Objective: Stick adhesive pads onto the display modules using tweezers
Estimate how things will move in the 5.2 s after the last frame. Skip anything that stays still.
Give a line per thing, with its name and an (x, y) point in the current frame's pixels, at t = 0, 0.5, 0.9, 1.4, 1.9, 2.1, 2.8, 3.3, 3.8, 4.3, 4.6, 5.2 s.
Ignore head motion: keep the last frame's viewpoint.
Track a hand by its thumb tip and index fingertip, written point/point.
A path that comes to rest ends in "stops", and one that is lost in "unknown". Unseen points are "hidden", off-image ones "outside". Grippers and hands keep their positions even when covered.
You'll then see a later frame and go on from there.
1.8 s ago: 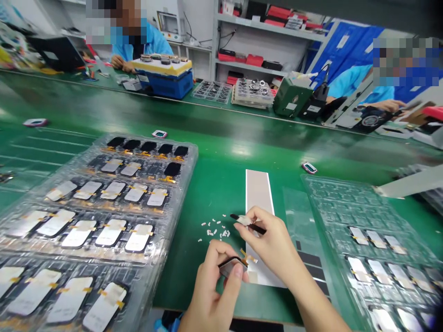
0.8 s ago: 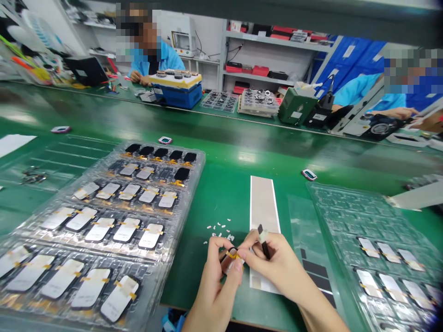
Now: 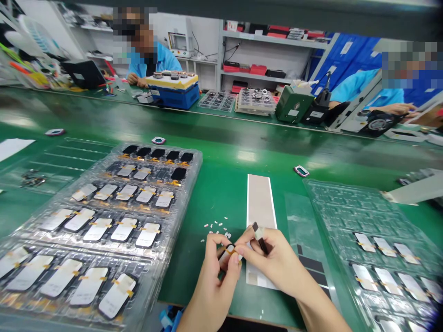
black tweezers with taped handle: (262, 242) (262, 241) (262, 239) (304, 280) (302, 279) (300, 280) (317, 278) (319, 277) (325, 285) (353, 270) (361, 277) (345, 263)
display module with orange flex cable: (229, 255) (231, 255) (234, 256) (251, 268) (252, 265) (251, 263) (253, 263) (254, 263) (251, 261) (255, 258) (254, 267) (293, 283)
beige square adhesive pad: (253, 279) (253, 279) (253, 279) hidden hidden hidden (255, 263) (257, 263) (253, 262) (257, 259) hidden hidden
left hand: (236, 251)/(230, 252) (232, 246)/(230, 253) (229, 246)/(229, 250) (253, 269)/(257, 277) (253, 264)/(256, 274) (252, 265)/(255, 274) (252, 247)/(251, 255) (253, 250)/(252, 256) (256, 249)/(250, 256) (255, 252)/(258, 253) (257, 267)/(262, 261) (297, 286)/(303, 289)
right hand: (233, 246)/(236, 254) (235, 245)/(239, 255) (240, 239)/(242, 251) (281, 280)/(282, 282) (278, 278)/(276, 282) (276, 280)/(274, 283) (290, 267)/(296, 271) (289, 265)/(296, 270) (298, 269)/(304, 274) (320, 258)/(323, 259) (332, 267)/(334, 264) (320, 256)/(317, 256)

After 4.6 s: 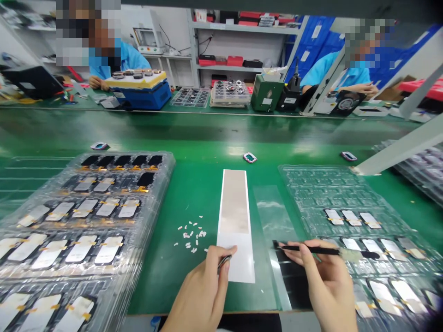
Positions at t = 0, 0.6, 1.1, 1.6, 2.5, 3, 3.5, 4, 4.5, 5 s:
black tweezers with taped handle: (325, 251) (311, 240) (311, 240) (337, 253) (306, 273) (303, 273) (302, 283) stops
display module with orange flex cable: (224, 261) (267, 268) (267, 259) (265, 258) (234, 248) stops
left hand: (226, 261)/(233, 254) (268, 271)/(275, 273) (268, 270)/(273, 273) (263, 258)/(271, 254) (238, 248)/(243, 221) (235, 249)/(242, 219) stops
right hand: (300, 247)/(304, 243) (289, 238)/(289, 238) (286, 239)/(288, 239) (311, 247)/(315, 245) (268, 257)/(277, 263) (271, 258)/(278, 262) (264, 262)/(274, 266) stops

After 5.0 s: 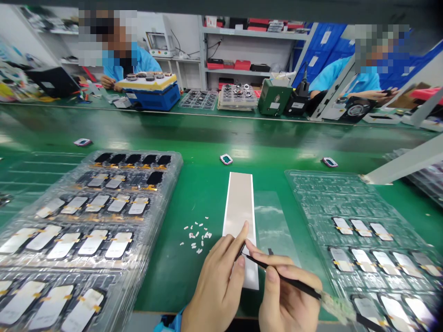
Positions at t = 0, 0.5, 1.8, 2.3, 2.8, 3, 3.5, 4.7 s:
black tweezers with taped handle: (311, 291) (314, 291) (313, 259) (309, 261) (305, 263) (306, 265) (314, 266) (238, 290)
display module with orange flex cable: (241, 251) (242, 252) (141, 274) (132, 178) stops
display module with orange flex cable: (154, 178) (154, 178) (154, 178) (154, 178) (154, 178) (155, 178) (157, 220) (214, 254)
left hand: (240, 255)/(248, 222) (243, 257)/(250, 225) (134, 278)/(144, 267) (147, 175)/(141, 178) (151, 170)/(146, 173) (163, 177)/(155, 174) (155, 221)/(171, 220) (221, 252)/(225, 259)
right hand: (271, 266)/(281, 273) (274, 268)/(283, 274) (291, 246)/(298, 252) unknown

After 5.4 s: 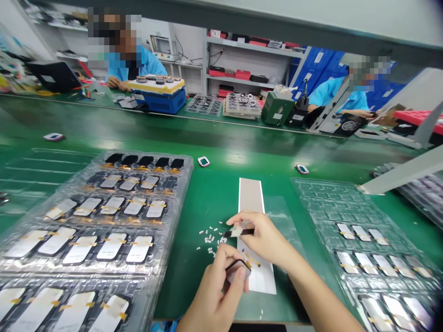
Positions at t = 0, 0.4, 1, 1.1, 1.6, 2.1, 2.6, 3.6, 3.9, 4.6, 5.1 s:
black tweezers with taped handle: (239, 232) (269, 240) (266, 271) (266, 272) (330, 255) (318, 246) (309, 244) (337, 255) (329, 265) (320, 273) (319, 273)
display module with orange flex cable: (237, 271) (228, 262) (230, 258) (231, 258) (235, 256) (266, 273) (271, 276) (253, 251) stops
beige square adhesive pad: hidden hidden hidden hidden hidden hidden (267, 242) (278, 246) (262, 245) (255, 248) (255, 248)
left hand: (243, 264)/(243, 266) (236, 254)/(231, 258) (237, 253)/(234, 259) (237, 254)/(234, 259) (233, 249)/(234, 259) (262, 273)/(272, 272) (260, 273)/(271, 276) (254, 242)/(253, 245) (261, 244)/(253, 246) (247, 240)/(249, 244) (249, 241)/(250, 245)
right hand: (237, 232)/(229, 229) (237, 252)/(238, 263) (240, 253)/(239, 263) (239, 253)/(238, 263) (328, 244)/(303, 258) (293, 234)/(288, 239) (285, 237)/(286, 241) (310, 245)/(317, 247) (295, 250)/(307, 253) (287, 256)/(301, 261) (287, 252)/(300, 259)

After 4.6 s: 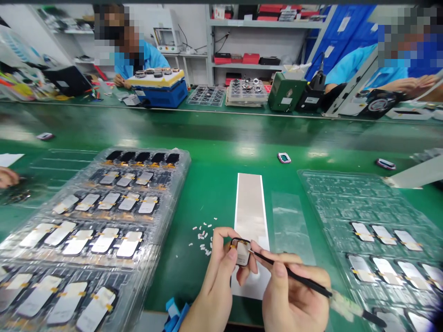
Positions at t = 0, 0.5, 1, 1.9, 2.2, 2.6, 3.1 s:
black tweezers with taped handle: (315, 287) (313, 287) (313, 287) (313, 286) (314, 288) (319, 291) (307, 297)
display module with orange flex cable: (240, 252) (241, 251) (241, 252) (240, 251) (239, 254) (235, 250) (201, 304)
left hand: (233, 242)/(239, 245) (235, 242)/(240, 245) (237, 242)/(241, 247) (238, 240)/(241, 247) (237, 242)/(238, 249) (241, 241)/(231, 250) (194, 315)/(207, 300)
right hand: (278, 261)/(292, 270) (277, 258)/(291, 268) (277, 258)/(291, 268) (276, 257)/(289, 267) (277, 260)/(288, 270) (280, 262)/(295, 272) (278, 272)/(294, 281)

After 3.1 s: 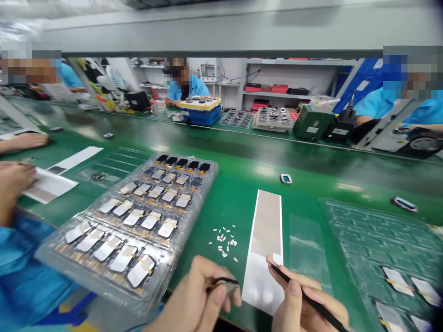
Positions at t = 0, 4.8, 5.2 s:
display module with orange flex cable: (224, 284) (195, 184) (195, 184)
display module with orange flex cable: (162, 159) (167, 155) (213, 272)
left hand: (221, 286)/(227, 286) (173, 153)/(172, 147) (211, 269)/(212, 273)

